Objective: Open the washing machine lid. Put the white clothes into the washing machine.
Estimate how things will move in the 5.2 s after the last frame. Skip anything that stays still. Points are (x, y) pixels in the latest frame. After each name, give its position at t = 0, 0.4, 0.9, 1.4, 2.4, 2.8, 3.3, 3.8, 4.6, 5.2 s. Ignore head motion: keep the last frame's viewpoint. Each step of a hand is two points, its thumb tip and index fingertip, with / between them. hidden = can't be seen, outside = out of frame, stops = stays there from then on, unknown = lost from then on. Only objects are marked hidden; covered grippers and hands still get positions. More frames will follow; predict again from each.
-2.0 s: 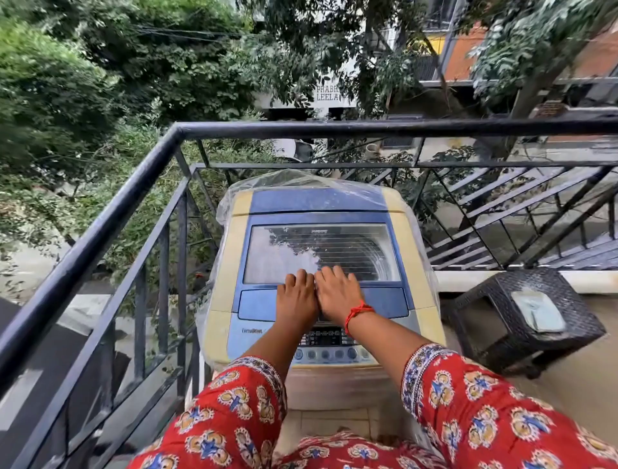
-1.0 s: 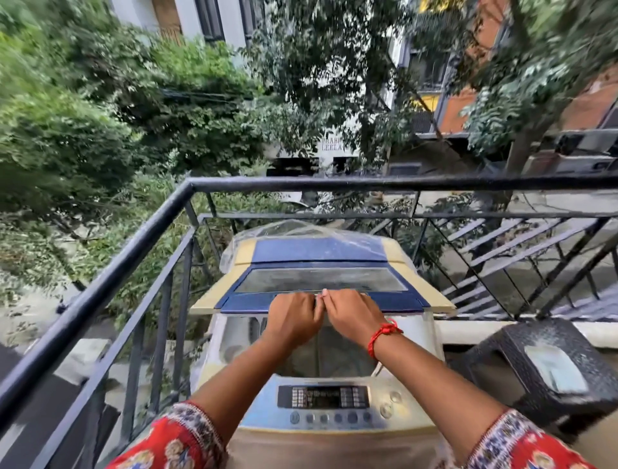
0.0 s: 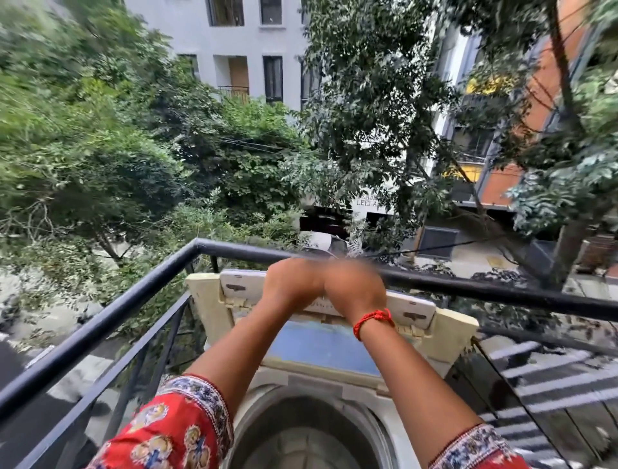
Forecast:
washing machine lid: (323, 329) (324, 316) (326, 316) (313, 325) stops
left hand: (325, 261)/(312, 277) (330, 239)/(317, 253) (329, 235)/(318, 252) (321, 257)/(330, 238) outside outside outside outside outside outside
right hand: (331, 257)/(337, 275) (335, 236)/(341, 253) (335, 233)/(342, 249) (335, 256)/(340, 243) outside outside outside outside outside outside

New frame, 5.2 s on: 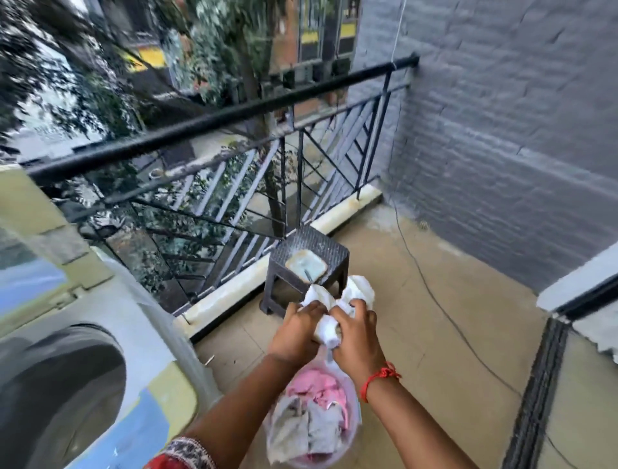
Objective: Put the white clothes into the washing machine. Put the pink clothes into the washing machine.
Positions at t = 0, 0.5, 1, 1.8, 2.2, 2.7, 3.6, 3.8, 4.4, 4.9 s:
bright white clothes: (330, 314) (175, 315) outside outside outside stops
left hand: (316, 334)/(326, 318) (163, 357)/(174, 329) outside outside outside (38, 420)/(16, 374) (298, 425)/(305, 382) (295, 434)/(308, 386) (297, 429)/(305, 397) (294, 422)/(300, 414)
right hand: (340, 344)/(328, 319) (191, 353)/(169, 320) outside outside outside (50, 425)/(42, 368) (327, 426)/(334, 377) (328, 427)/(335, 382) (303, 435)/(310, 397) (303, 433)/(300, 419)

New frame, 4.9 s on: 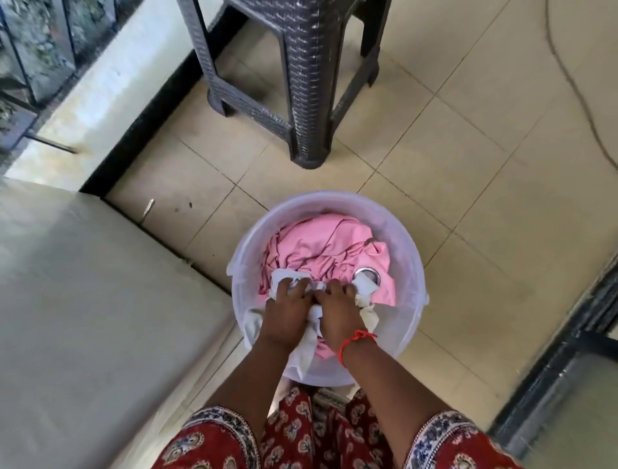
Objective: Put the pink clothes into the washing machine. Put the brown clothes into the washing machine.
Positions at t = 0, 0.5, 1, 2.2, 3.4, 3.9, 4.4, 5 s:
off-white clothes: (311, 309) (326, 305) hidden hidden outside outside outside hidden
left hand: (300, 310)/(311, 294) (324, 350)/(339, 319) unknown
right hand: (319, 321)/(312, 297) (369, 351)/(342, 312) unknown

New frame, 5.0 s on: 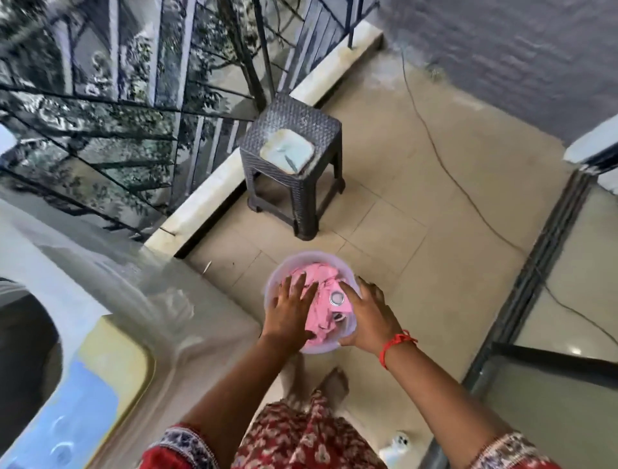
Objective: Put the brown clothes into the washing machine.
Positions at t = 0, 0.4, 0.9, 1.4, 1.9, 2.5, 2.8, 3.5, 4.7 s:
pink cloth: (321, 302) (321, 302) (321, 302) (311, 297) (313, 297) (319, 266) (316, 241) (128, 225) outside
left hand: (316, 329)/(313, 278) (301, 333)/(304, 288) (306, 325)/(308, 281) (304, 311)/(308, 289) (308, 304)/(310, 298) (314, 275)/(315, 262) (308, 257)/(311, 232) (80, 286)/(71, 249) outside
right hand: (336, 341)/(340, 282) (319, 321)/(323, 275) (307, 325)/(313, 281) (310, 313)/(312, 286) (315, 302)/(314, 294) (323, 272)/(321, 262) (325, 245)/(319, 235) (101, 242)/(72, 203) outside

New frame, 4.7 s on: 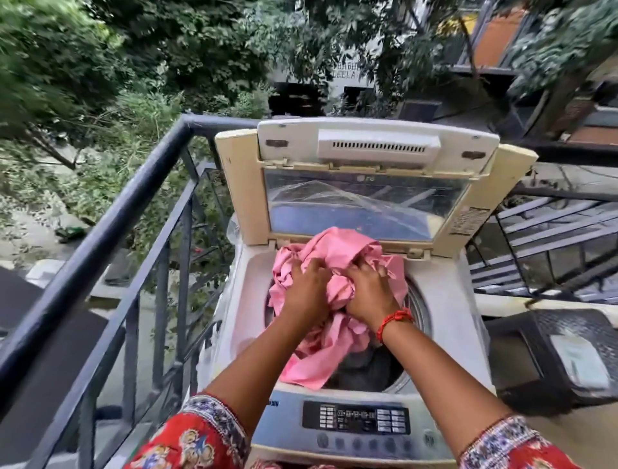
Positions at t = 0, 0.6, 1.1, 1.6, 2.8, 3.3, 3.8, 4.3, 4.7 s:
pink cloth: (335, 290) (342, 347) stops
brown cloth: outside outside outside outside outside outside (467, 466) outside outside
left hand: (327, 305)/(331, 281) (335, 304)/(338, 281) (444, 366)/(467, 322) outside outside/(486, 462) (439, 468)/(466, 454) (440, 467)/(455, 455) outside/(488, 466) outside
right hand: (342, 295)/(335, 271) (338, 318)/(344, 283) (444, 363)/(481, 331) outside outside outside/(472, 461) outside/(460, 457) outside/(483, 468) outside

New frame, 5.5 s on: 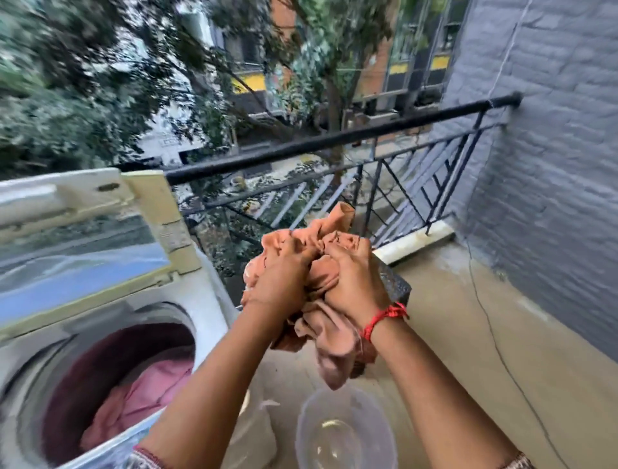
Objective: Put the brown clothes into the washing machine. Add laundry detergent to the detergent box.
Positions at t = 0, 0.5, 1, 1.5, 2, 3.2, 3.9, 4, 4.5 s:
washing machine lid: (77, 251) (77, 251) (77, 251) (77, 251) (77, 251) (9, 257) outside outside outside
brown cloth: (319, 285) (48, 275) outside (82, 358) (105, 394) stops
left hand: (301, 283)/(321, 245) (31, 271)/(53, 221) outside (66, 362)/(58, 323) (67, 352)/(62, 335) outside outside outside outside
right hand: (319, 281)/(322, 249) (51, 264)/(42, 221) outside (85, 345)/(74, 322) (108, 358)/(97, 333) (12, 184)/(21, 185) outside/(8, 235) outside/(9, 245) outside/(15, 273)

